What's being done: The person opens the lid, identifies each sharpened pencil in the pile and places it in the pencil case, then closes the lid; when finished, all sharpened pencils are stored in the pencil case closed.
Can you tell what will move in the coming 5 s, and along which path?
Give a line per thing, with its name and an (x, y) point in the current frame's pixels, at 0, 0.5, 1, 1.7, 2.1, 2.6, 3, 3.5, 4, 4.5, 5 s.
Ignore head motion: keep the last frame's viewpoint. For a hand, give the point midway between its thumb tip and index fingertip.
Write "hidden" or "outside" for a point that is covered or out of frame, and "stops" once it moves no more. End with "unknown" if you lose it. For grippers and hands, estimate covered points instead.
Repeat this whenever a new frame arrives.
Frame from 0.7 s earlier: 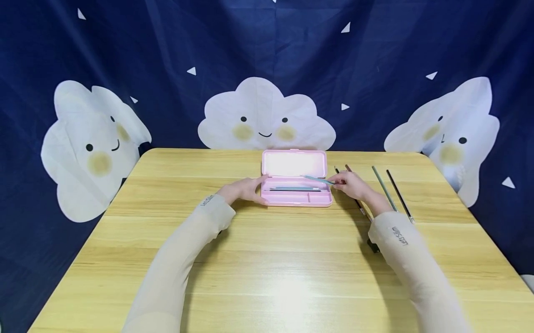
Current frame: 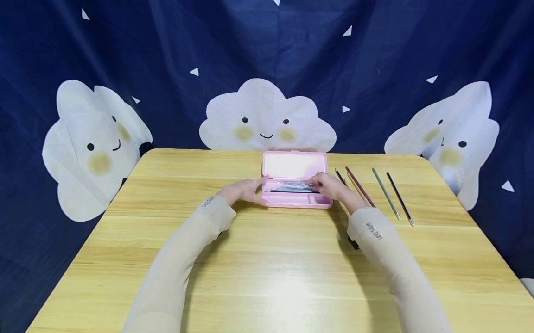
right hand: (310, 185) (302, 187) (300, 186) (313, 185) (325, 185) (339, 187) (351, 189) (359, 193) (365, 198) (365, 201) (364, 194)

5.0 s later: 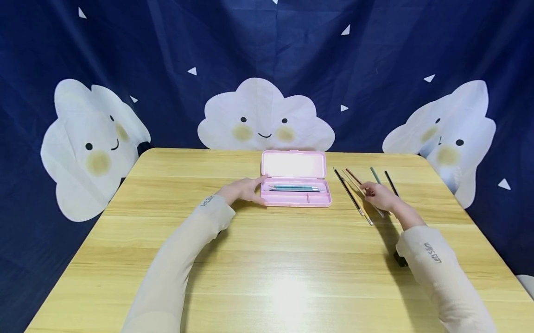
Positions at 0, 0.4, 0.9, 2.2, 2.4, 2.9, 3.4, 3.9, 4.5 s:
yellow pencil: (360, 189) (349, 187) (329, 183) (290, 183) (290, 182) (291, 183) stops
right hand: (363, 193) (354, 191) (340, 190) (302, 183) (300, 183) (301, 182) (317, 182) (331, 184) (346, 189)

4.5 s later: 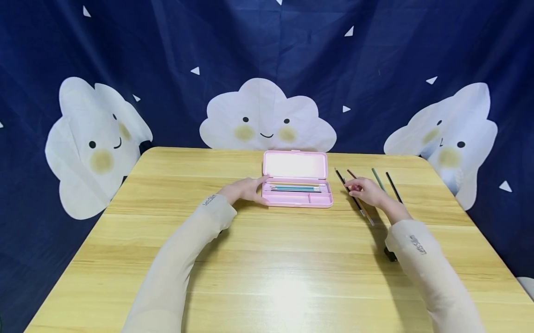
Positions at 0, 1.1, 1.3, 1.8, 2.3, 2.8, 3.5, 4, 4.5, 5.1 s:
yellow pencil: (362, 206) (358, 199) (357, 198) (359, 194) (350, 188) (332, 183) (305, 182) (293, 181) stops
right hand: (347, 189) (358, 197) (359, 197) (359, 196) (353, 191) (338, 187) (313, 183) (299, 183) (295, 180) (312, 179)

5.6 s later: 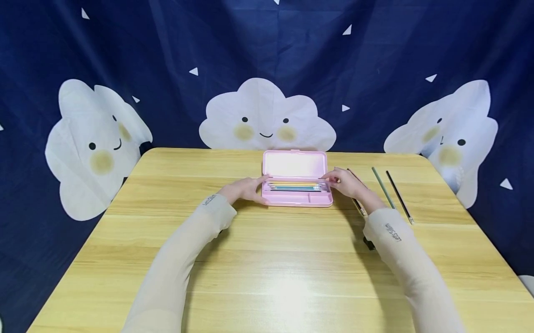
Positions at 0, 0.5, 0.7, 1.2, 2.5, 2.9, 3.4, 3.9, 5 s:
black pencil: (357, 203) (357, 203) (357, 203) (350, 192) (349, 172) (337, 170) (319, 178) (304, 179) (293, 185)
right hand: (325, 181) (338, 185) (342, 187) (348, 192) (354, 181) (346, 177) (331, 182) (317, 183) (304, 184)

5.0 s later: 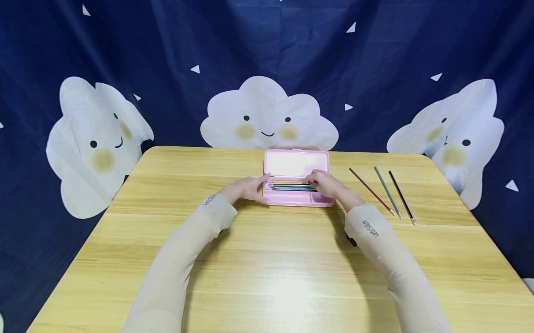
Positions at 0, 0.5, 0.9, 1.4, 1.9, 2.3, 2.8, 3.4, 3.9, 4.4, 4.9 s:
right hand: (306, 184) (307, 182) (311, 185) (313, 186) (313, 184) (317, 179) (323, 170) (322, 169) (329, 172) (337, 171) (331, 181)

